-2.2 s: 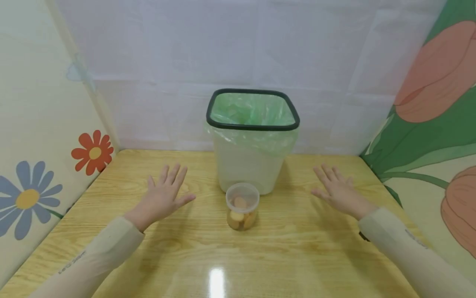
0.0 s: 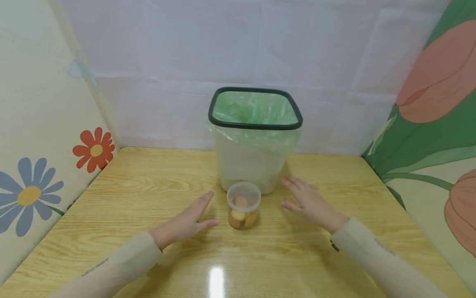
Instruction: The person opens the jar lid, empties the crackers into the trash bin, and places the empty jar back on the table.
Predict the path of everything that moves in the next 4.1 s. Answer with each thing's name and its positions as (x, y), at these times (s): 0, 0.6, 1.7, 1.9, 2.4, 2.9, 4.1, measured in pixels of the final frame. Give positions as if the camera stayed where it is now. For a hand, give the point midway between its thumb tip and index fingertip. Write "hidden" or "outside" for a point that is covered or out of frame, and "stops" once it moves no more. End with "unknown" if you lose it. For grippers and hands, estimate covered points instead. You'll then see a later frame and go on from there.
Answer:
right hand: (274, 190) (262, 193) (250, 196) (247, 198) (239, 200) (229, 198) (221, 202)

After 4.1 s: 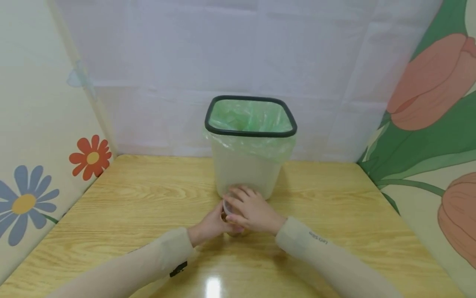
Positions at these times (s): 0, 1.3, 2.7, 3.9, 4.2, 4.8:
left hand: (232, 209) (235, 209) (235, 210) (238, 217) (238, 219) (236, 220)

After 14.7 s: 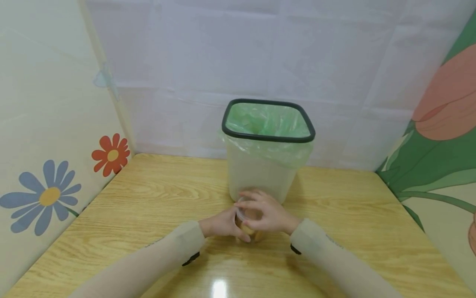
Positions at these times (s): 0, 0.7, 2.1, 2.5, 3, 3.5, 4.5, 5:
translucent round jar lid: (252, 209) (253, 208) (261, 207) (266, 207) (271, 208) (278, 210) (292, 211) (297, 217)
right hand: (231, 213) (232, 211) (242, 211) (246, 212) (251, 213) (257, 213) (271, 213) (277, 219)

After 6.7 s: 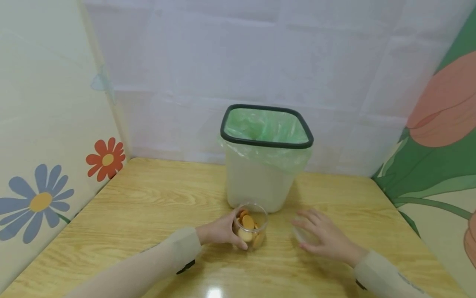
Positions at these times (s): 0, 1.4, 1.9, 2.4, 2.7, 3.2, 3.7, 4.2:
clear plastic jar of crackers: (250, 229) (250, 231) (250, 230) (250, 230) (250, 230) (251, 230) (247, 231) (239, 236)
translucent round jar lid: (309, 233) (310, 242) (311, 242) (310, 242) (311, 243) stops
left hand: (239, 224) (239, 225) (240, 225) (240, 226) (241, 226) (242, 226) (238, 227) (231, 232)
right hand: (287, 232) (290, 243) (290, 245) (289, 244) (289, 244) (292, 239) (296, 234) (298, 224)

